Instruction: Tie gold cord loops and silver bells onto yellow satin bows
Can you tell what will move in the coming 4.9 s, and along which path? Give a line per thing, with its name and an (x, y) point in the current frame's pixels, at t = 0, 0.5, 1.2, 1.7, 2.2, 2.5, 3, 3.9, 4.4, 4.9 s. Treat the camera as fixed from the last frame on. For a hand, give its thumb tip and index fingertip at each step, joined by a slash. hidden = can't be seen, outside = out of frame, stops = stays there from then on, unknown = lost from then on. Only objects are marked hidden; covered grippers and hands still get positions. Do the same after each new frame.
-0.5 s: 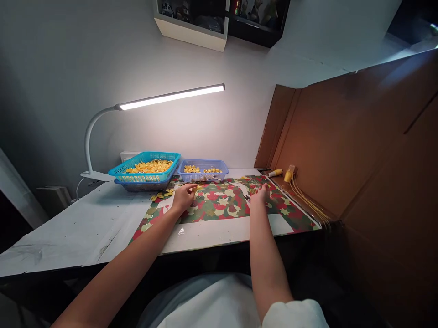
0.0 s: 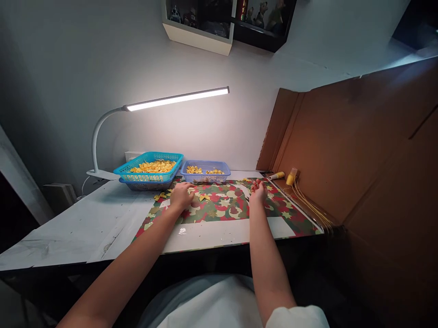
left hand: (192, 193)/(195, 189) (181, 199)/(177, 198) (199, 186)/(198, 186) (204, 191)/(203, 192) (205, 194)/(204, 191) (207, 194)/(205, 194) (205, 190)/(202, 192) (200, 200)/(201, 200) (200, 199)/(199, 200) (206, 195)/(202, 193)
right hand: (261, 181)/(261, 183) (258, 183)/(258, 183) (209, 192)/(208, 194) (205, 197)/(203, 198) (206, 195)/(205, 197) (205, 195)/(205, 197) (207, 193)/(205, 195) (242, 166)/(241, 170) (240, 160)/(240, 170) (218, 177)/(222, 186)

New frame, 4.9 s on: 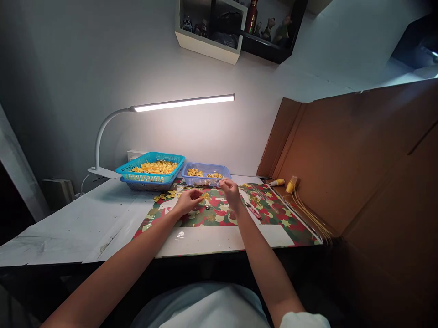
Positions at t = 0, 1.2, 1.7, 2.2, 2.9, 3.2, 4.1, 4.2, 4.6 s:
right hand: (220, 181)/(223, 191) (210, 199)/(215, 206) (210, 199)/(215, 206) (209, 199)/(213, 207) (209, 200)/(213, 207) (209, 200)/(213, 207) (209, 201)/(212, 208) (208, 201)/(211, 208) (208, 200)/(207, 207)

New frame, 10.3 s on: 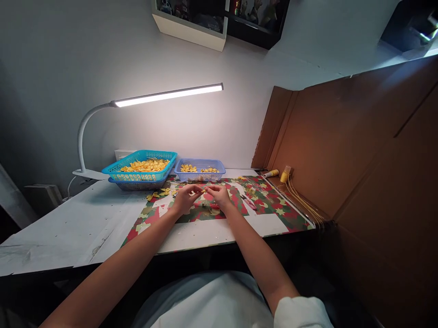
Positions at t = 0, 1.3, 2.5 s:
right hand: (205, 188)/(204, 191) (208, 172)/(207, 171) (250, 171)/(251, 170)

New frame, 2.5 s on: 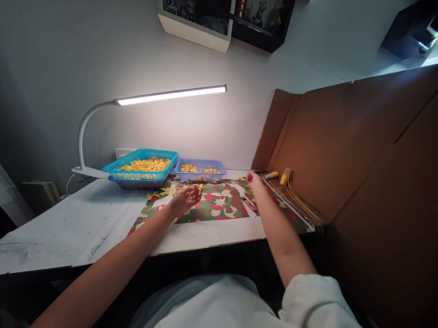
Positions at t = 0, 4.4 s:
left hand: (196, 189)/(197, 189) (222, 241)/(223, 239)
right hand: (251, 172)/(252, 172) (195, 191)/(197, 188)

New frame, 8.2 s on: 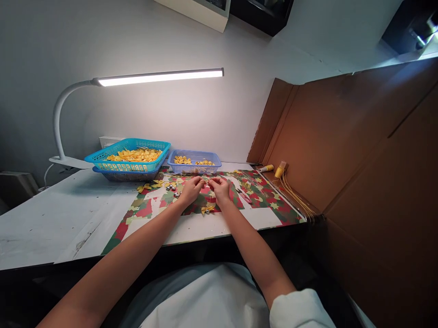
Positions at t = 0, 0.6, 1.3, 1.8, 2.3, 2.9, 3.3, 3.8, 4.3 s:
gold cord loop: (206, 179) (207, 181) (208, 181) (206, 181) (208, 182) (206, 228) (204, 232) (204, 234) (205, 222)
left hand: (205, 181)/(204, 187) (210, 181)/(208, 186) (210, 181)/(209, 186) (206, 180)/(206, 184) (208, 182)/(208, 185) (203, 223)/(210, 221) (202, 228)/(205, 235) (202, 227)/(209, 230) (203, 218)/(208, 219)
right hand: (208, 180)/(211, 180) (210, 180)/(213, 179) (210, 180)/(213, 179) (206, 182)/(209, 181) (209, 181)/(208, 183) (209, 203)/(207, 203) (208, 199)/(207, 200) (208, 206)/(207, 209) (217, 178)/(213, 175)

